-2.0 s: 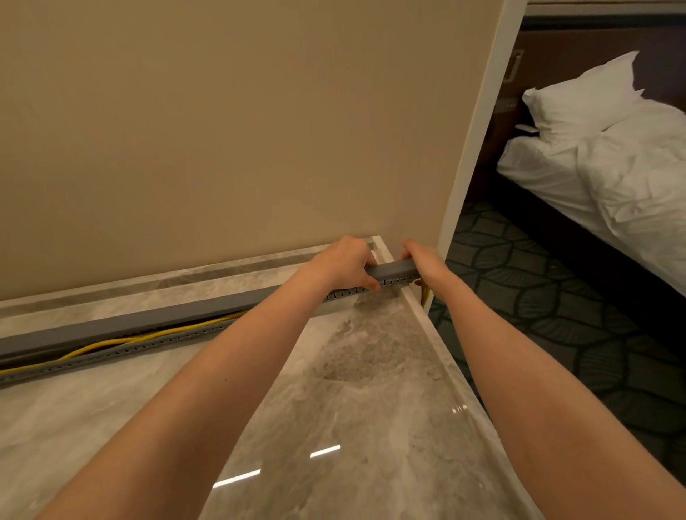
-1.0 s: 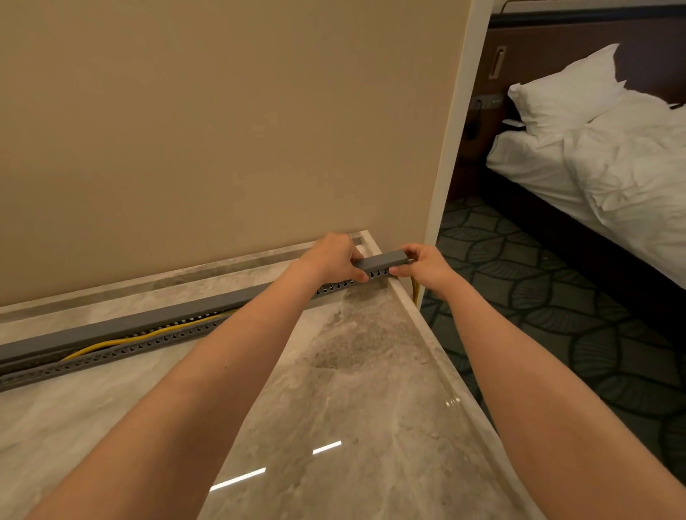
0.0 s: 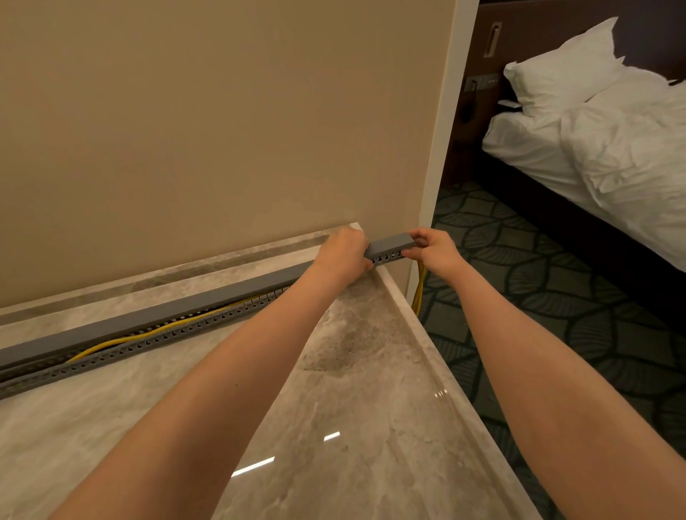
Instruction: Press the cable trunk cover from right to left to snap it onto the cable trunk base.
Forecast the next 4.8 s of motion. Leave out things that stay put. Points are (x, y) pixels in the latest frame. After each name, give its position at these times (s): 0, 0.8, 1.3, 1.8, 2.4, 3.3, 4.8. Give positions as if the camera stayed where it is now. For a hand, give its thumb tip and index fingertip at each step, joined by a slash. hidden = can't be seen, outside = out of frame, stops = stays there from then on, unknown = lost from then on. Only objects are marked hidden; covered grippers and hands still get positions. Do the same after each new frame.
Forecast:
long gray cable trunk cover: (193, 302) (195, 305) (208, 300) (208, 293) (203, 297) (187, 290) (189, 312)
slotted gray cable trunk base: (188, 329) (190, 325) (202, 317) (197, 323) (202, 322) (189, 328) (190, 332)
left hand: (368, 256)/(358, 250) (378, 258)/(366, 247) (379, 249)/(372, 241) (371, 255)/(363, 238) (374, 248)/(370, 236) (345, 256)/(337, 254) (349, 264)/(341, 259)
right hand: (404, 255)/(402, 238) (417, 249)/(412, 235) (413, 249)/(408, 237) (410, 248)/(408, 233) (394, 221)/(394, 232) (403, 229)/(408, 238) (411, 231)/(406, 241)

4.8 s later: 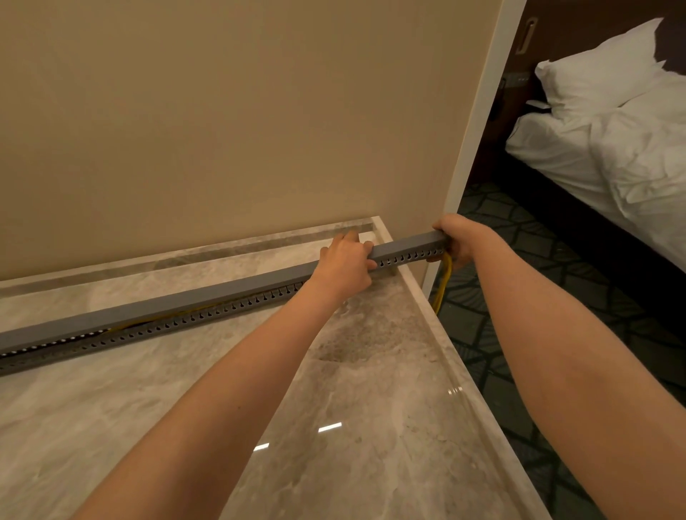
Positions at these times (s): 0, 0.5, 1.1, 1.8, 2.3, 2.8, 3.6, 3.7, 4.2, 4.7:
long gray cable trunk cover: (209, 293) (211, 294) (207, 294) (219, 289) (239, 287) (240, 288) (234, 288) (232, 291) (225, 297) (222, 295)
slotted gray cable trunk base: (209, 313) (212, 312) (207, 312) (219, 307) (238, 304) (239, 304) (228, 306) (230, 307) (224, 310) (221, 310)
left hand: (370, 257)/(361, 251) (365, 257)/(358, 250) (353, 265)/(355, 253) (381, 230)/(375, 257) (388, 239)/(390, 259) (387, 240)/(388, 257) (367, 241)/(365, 255) (366, 244)/(364, 257) (367, 239)/(364, 253) (371, 237)/(365, 251)
right hand: (434, 228)/(428, 238) (435, 232)/(422, 249) (426, 231)/(420, 254) (427, 239)/(423, 254) (423, 240)/(422, 253) (419, 236)/(418, 244) (424, 238)/(421, 249) (406, 224)/(407, 234) (386, 223)/(400, 241) (383, 224)/(398, 242)

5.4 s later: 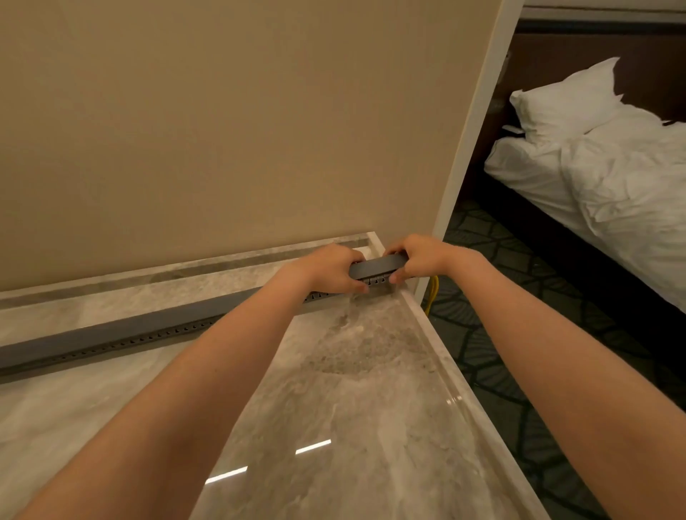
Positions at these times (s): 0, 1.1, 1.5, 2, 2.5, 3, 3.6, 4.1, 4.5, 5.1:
long gray cable trunk cover: (188, 313) (184, 323) (197, 310) (209, 296) (218, 292) (223, 302) (232, 251) (222, 270) (219, 283) (216, 286)
slotted gray cable trunk base: (182, 330) (179, 314) (186, 327) (198, 313) (212, 306) (215, 294) (199, 304) (208, 304) (208, 308) (205, 310)
left hand: (366, 285)/(360, 274) (376, 276)/(373, 264) (387, 270)/(384, 261) (391, 261)/(390, 253) (400, 260)/(401, 253) (382, 275)/(377, 253) (377, 259)/(376, 244) (366, 262)/(370, 250) (359, 266)/(365, 251) (353, 275)/(343, 265)
right hand: (388, 280)/(382, 266) (419, 270)/(413, 257) (431, 271)/(421, 260) (434, 268)/(424, 254) (441, 234)/(431, 244) (452, 244)/(449, 252) (448, 253)/(445, 267) (441, 249)/(439, 258) (437, 249)/(431, 260) (438, 251)/(426, 268)

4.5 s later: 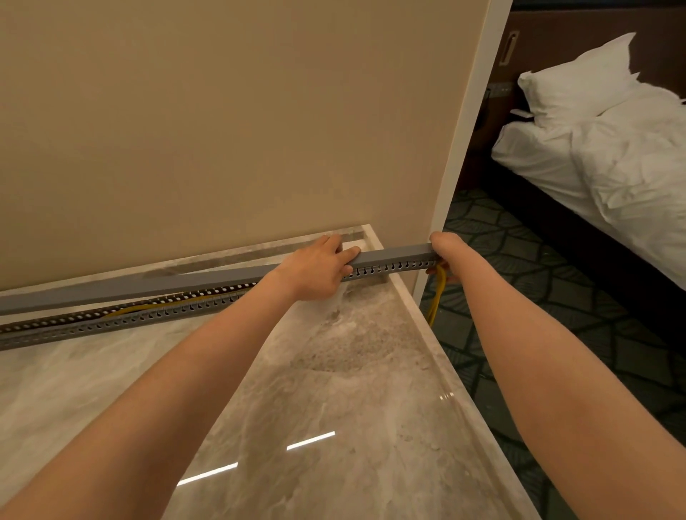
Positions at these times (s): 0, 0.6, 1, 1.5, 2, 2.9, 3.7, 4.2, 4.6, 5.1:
long gray cable trunk cover: (209, 280) (205, 283) (201, 286) (200, 285) (214, 282) (215, 284) (214, 287) (222, 286) (226, 287) (228, 288)
slotted gray cable trunk base: (198, 306) (194, 308) (191, 310) (189, 309) (208, 305) (214, 303) (213, 304) (221, 304) stops
left hand: (351, 260)/(358, 244) (343, 270)/(336, 260) (336, 275)/(325, 271) (332, 275)/(320, 271) (397, 259)/(378, 246) (388, 260)/(373, 247) (370, 246)/(359, 266) (370, 252)/(371, 267) (366, 250)/(364, 270) (366, 248)/(362, 269)
right hand: (433, 240)/(427, 252) (435, 243)/(422, 260) (414, 252)/(412, 266) (426, 243)/(417, 258) (418, 248)/(416, 261) (415, 239)/(411, 261) (392, 250)/(397, 269) (382, 241)/(391, 259) unknown

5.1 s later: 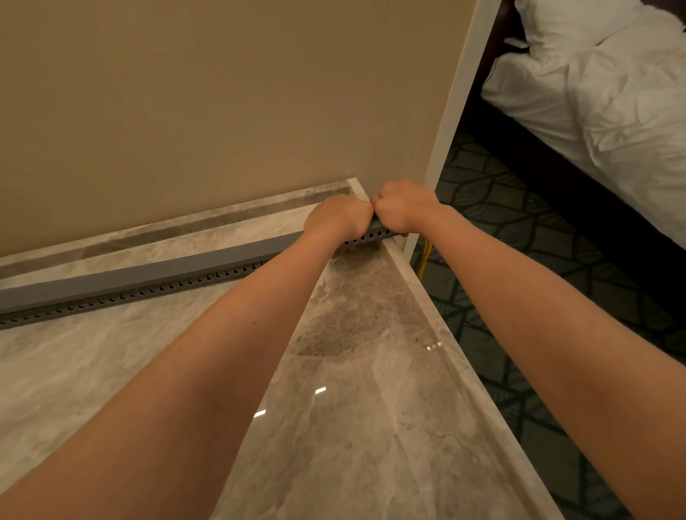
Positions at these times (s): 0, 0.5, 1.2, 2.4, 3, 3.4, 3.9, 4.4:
long gray cable trunk cover: (193, 264) (194, 256) (190, 260) (186, 258) (152, 246) (165, 238) stops
slotted gray cable trunk base: (193, 281) (191, 281) (188, 284) (147, 287) (135, 280) (171, 262) stops
left hand: (354, 209)/(351, 234) (354, 209)/(350, 228) (391, 226)/(390, 206) (361, 245)/(368, 218) (366, 229)/(359, 216) (350, 221)/(350, 201) (349, 218)/(351, 198) (347, 193)/(339, 203)
right hand: (379, 200)/(382, 215) (387, 199)/(393, 233) (379, 193)/(380, 221) (398, 207)/(403, 230) (378, 229)/(372, 203) (378, 220)/(369, 203) (364, 205)/(366, 210) (355, 173)/(364, 184)

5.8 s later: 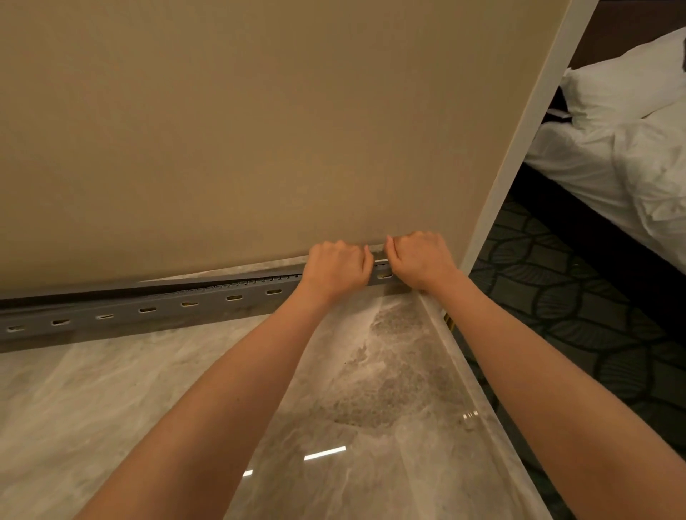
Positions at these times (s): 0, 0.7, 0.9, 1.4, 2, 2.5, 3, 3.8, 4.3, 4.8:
long gray cable trunk cover: (204, 281) (178, 305) (159, 331) (101, 322) (4, 334) outside outside outside outside outside
slotted gray cable trunk base: (204, 302) (170, 326) (159, 345) (119, 336) (52, 346) (52, 346) (52, 346) (52, 346) (1, 349) (16, 348)
left hand: (368, 240)/(350, 256) (343, 307)/(340, 284) (331, 304)/(331, 285) (245, 316)/(237, 282) outside outside outside outside outside outside
right hand: (384, 230)/(394, 245) (388, 289)/(399, 276) (403, 291)/(405, 263) (347, 293)/(344, 279) (33, 329)/(38, 294) outside outside outside outside outside

